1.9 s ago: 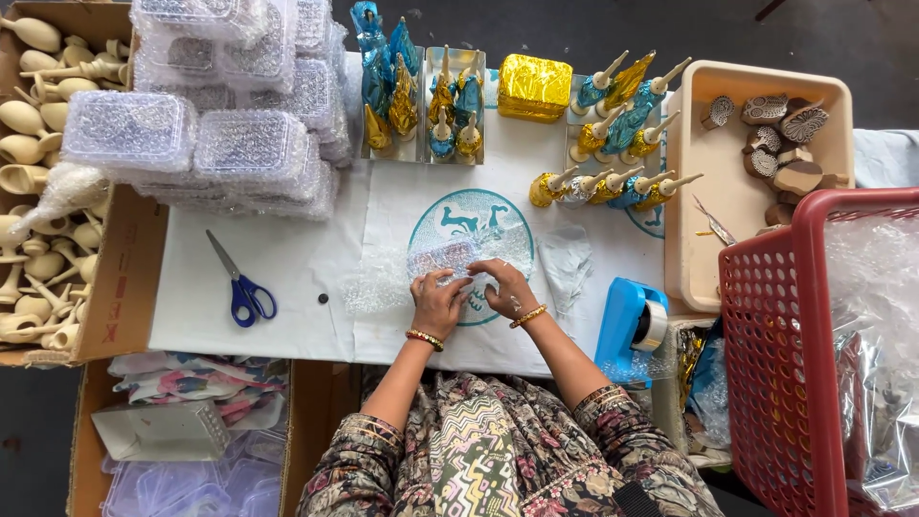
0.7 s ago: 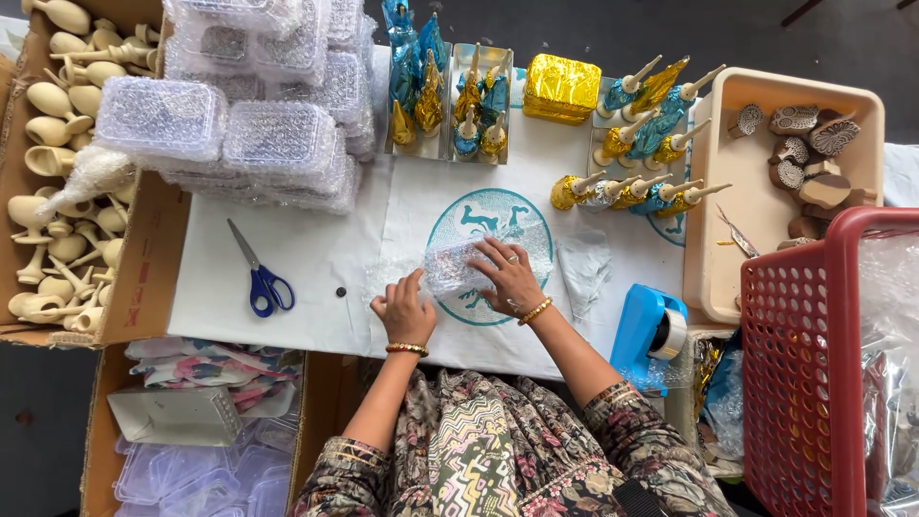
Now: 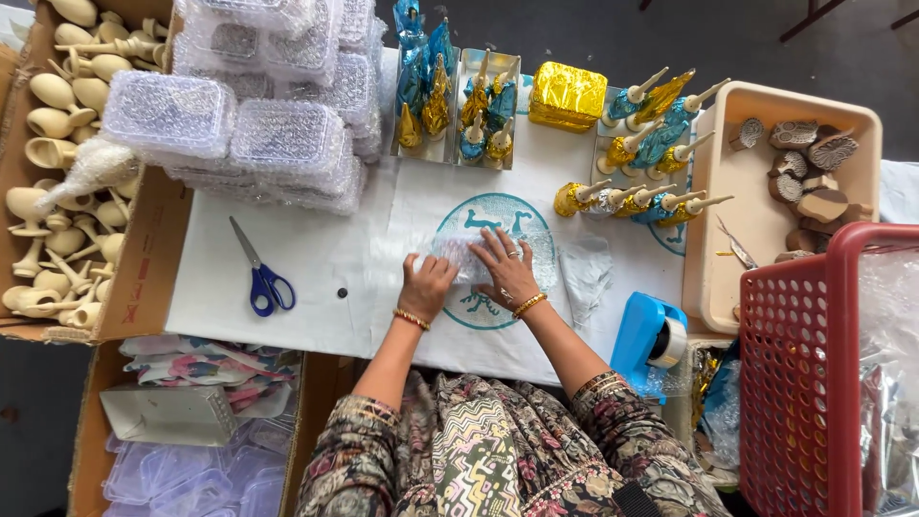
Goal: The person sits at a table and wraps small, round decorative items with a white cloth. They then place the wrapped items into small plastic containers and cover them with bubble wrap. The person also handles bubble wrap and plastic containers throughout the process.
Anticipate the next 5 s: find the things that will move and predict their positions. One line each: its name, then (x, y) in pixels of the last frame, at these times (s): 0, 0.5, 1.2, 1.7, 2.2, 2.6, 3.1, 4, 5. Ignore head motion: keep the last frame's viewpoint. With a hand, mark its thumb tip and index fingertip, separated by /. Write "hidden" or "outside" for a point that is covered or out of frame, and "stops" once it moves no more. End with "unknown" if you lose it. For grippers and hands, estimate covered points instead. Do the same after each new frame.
left hand: (445, 274)/(452, 269) (449, 276)/(452, 274) (489, 278)/(502, 253) (499, 289)/(527, 270) (518, 281)/(520, 276) (518, 287)/(520, 281) (518, 300)/(525, 295) (507, 290)/(510, 264) (481, 268)/(492, 260)
right hand: (476, 293)/(467, 245) (497, 267)/(501, 225) (528, 267)/(548, 232) (541, 265)/(556, 243) (543, 271)/(545, 255) (539, 264)/(544, 258) (536, 255)/(549, 248) (509, 259)/(514, 251) (504, 255)/(502, 243)

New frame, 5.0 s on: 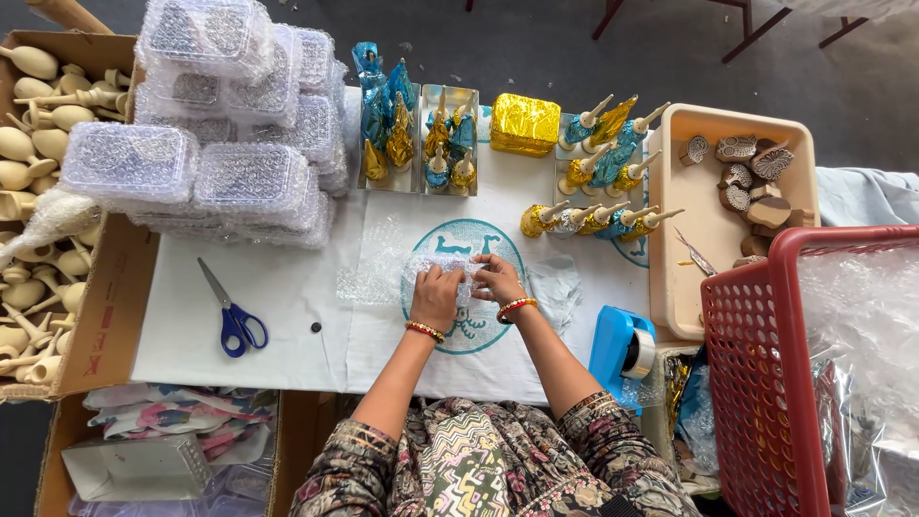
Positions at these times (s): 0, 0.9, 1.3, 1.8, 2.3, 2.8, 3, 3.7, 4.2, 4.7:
left hand: (452, 287)/(462, 279) (446, 304)/(454, 289) (394, 307)/(401, 296) (404, 286)/(403, 284) (399, 283)/(396, 264) (400, 259)/(399, 268) (409, 258)/(408, 256) (404, 280)/(402, 276) (412, 259)/(416, 260) (423, 255)/(419, 254)
right hand: (474, 273)/(472, 262) (461, 300)/(455, 274) (444, 330)/(446, 279) (423, 313)/(431, 264) (431, 293)/(434, 280) (432, 297)/(434, 289) (431, 298)/(430, 289) (426, 307)/(428, 283) (430, 291)/(430, 290) (426, 296)/(427, 295)

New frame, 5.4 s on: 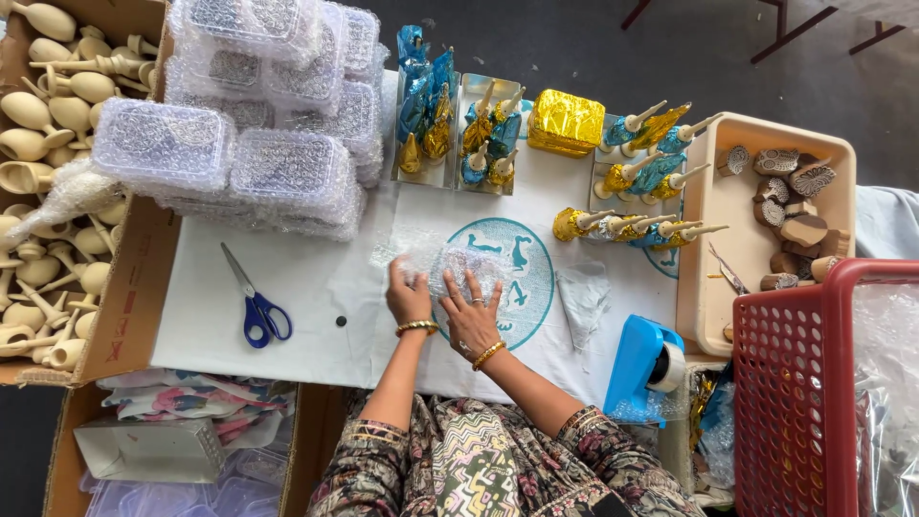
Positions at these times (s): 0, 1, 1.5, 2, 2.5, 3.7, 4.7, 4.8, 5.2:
bubble wrap sheet: (445, 267) (440, 267) (458, 270) (474, 277) (477, 280) (468, 270) stops
left hand: (425, 271)/(410, 249) (414, 266)/(407, 259) (429, 258)/(426, 254) (465, 273)/(457, 252) (501, 297)/(484, 257) (472, 289)/(473, 253) (474, 288)/(475, 251) (473, 288)/(470, 241) (469, 286)/(478, 263)
right hand: (453, 318)/(443, 292) (454, 333)/(436, 286) (462, 331)/(443, 292) (498, 309)/(497, 271) (499, 303)/(511, 260) (491, 303)/(493, 292) (483, 280)/(489, 284) (482, 280)/(491, 282) (482, 279)/(498, 269)

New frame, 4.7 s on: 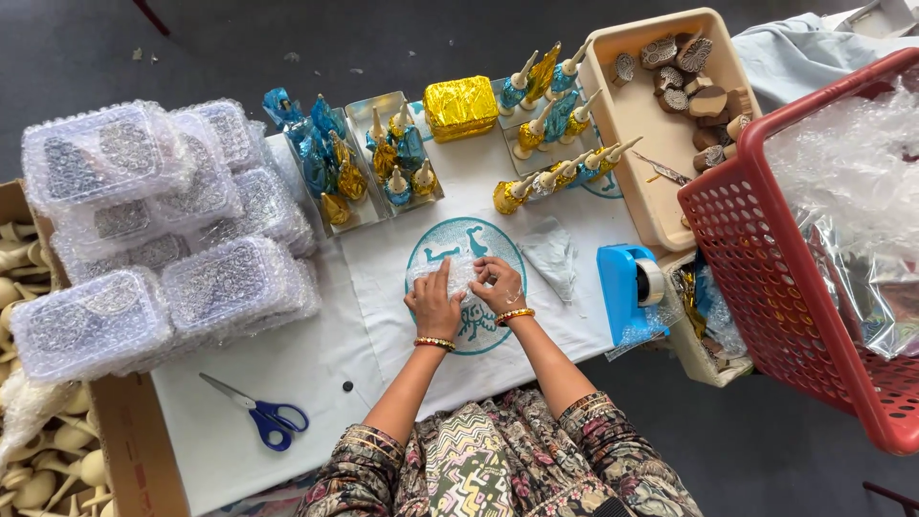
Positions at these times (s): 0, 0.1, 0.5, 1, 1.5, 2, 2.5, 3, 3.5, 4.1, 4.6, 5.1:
left hand: (465, 293)/(450, 260) (464, 293)/(441, 253) (459, 293)/(457, 269) (449, 296)/(459, 271) (456, 299)/(452, 264) (483, 307)/(485, 300) (459, 272)/(459, 276) (459, 270)/(459, 273) (458, 270)/(457, 274) (456, 269)/(460, 266) (449, 266)/(441, 256) (463, 272)/(439, 256)
right hand: (469, 281)/(477, 282) (469, 282)/(478, 279) (468, 280)/(478, 264) (474, 278)/(474, 270) (473, 289)/(460, 271) (463, 292)/(460, 273) (481, 289)/(466, 269) (471, 281)/(472, 280) (474, 277)/(473, 281) (481, 267)/(475, 272) (470, 271)/(474, 275) (467, 272)/(475, 273)

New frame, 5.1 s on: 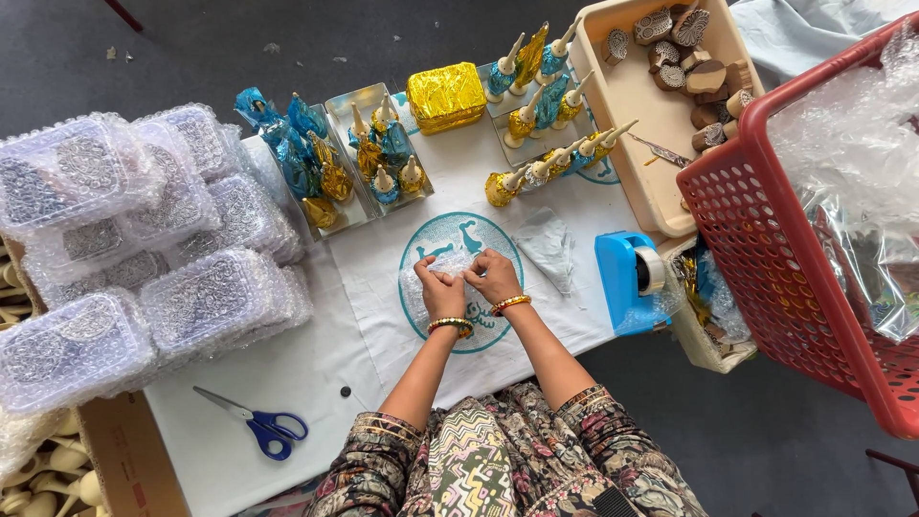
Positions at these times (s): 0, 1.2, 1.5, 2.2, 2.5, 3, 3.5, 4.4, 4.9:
small clear plastic container: (441, 281) (437, 279) (443, 278) (444, 258) (438, 291) (404, 341) (242, 389) (222, 389) (222, 389)
bubble wrap sheet: (441, 281) (437, 279) (443, 278) (444, 258) (438, 291) (404, 341) (242, 389) (222, 389) (222, 389)
blue-handled scissors: (258, 422) (258, 422) (258, 422) (258, 422) (258, 422) (258, 422) (258, 422) (287, 432) (249, 474)
left hand: (459, 274)/(433, 258) (447, 273)/(448, 259) (429, 279)/(435, 257) (443, 282)/(431, 249) (421, 297)/(412, 273) (396, 336)/(390, 327) (222, 399)/(231, 391) (275, 394)/(247, 414) (298, 449)/(260, 458)
right hand: (463, 273)/(470, 274) (465, 261)/(476, 257) (470, 298)/(454, 281) (484, 308)/(496, 271) (447, 303)/(467, 265) (434, 348)/(427, 295) (459, 327)/(446, 295) (480, 326)/(466, 299) (480, 323)/(466, 298)

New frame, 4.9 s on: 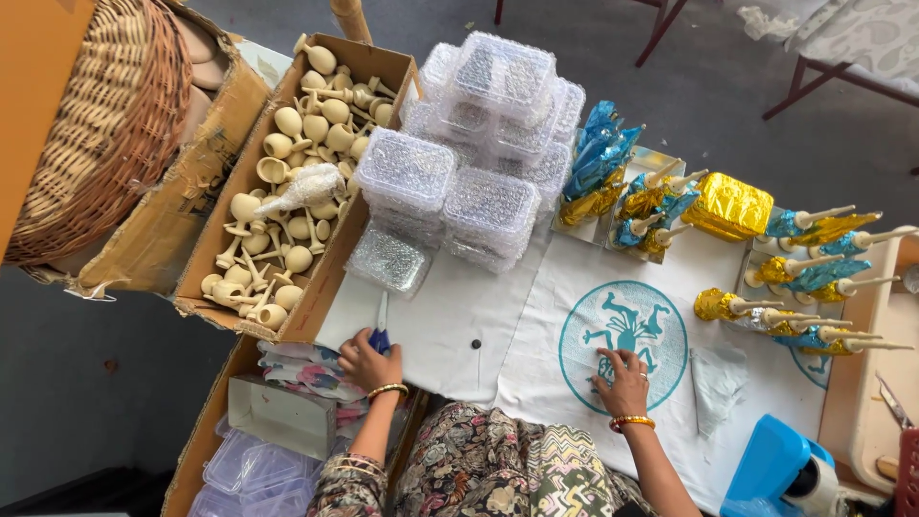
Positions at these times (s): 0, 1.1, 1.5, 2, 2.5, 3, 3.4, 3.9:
left hand: (396, 348)/(372, 330) (398, 272)/(379, 274) (393, 287)/(367, 295) (448, 344)/(449, 337) (469, 365)/(461, 339) (507, 386)/(506, 363) (543, 411)/(545, 390) (523, 408)/(516, 381)
right hand: (595, 380)/(600, 351) (592, 386)/(598, 357) (591, 388)/(596, 358) (592, 384)/(591, 364) (671, 437)/(675, 413) outside outside outside

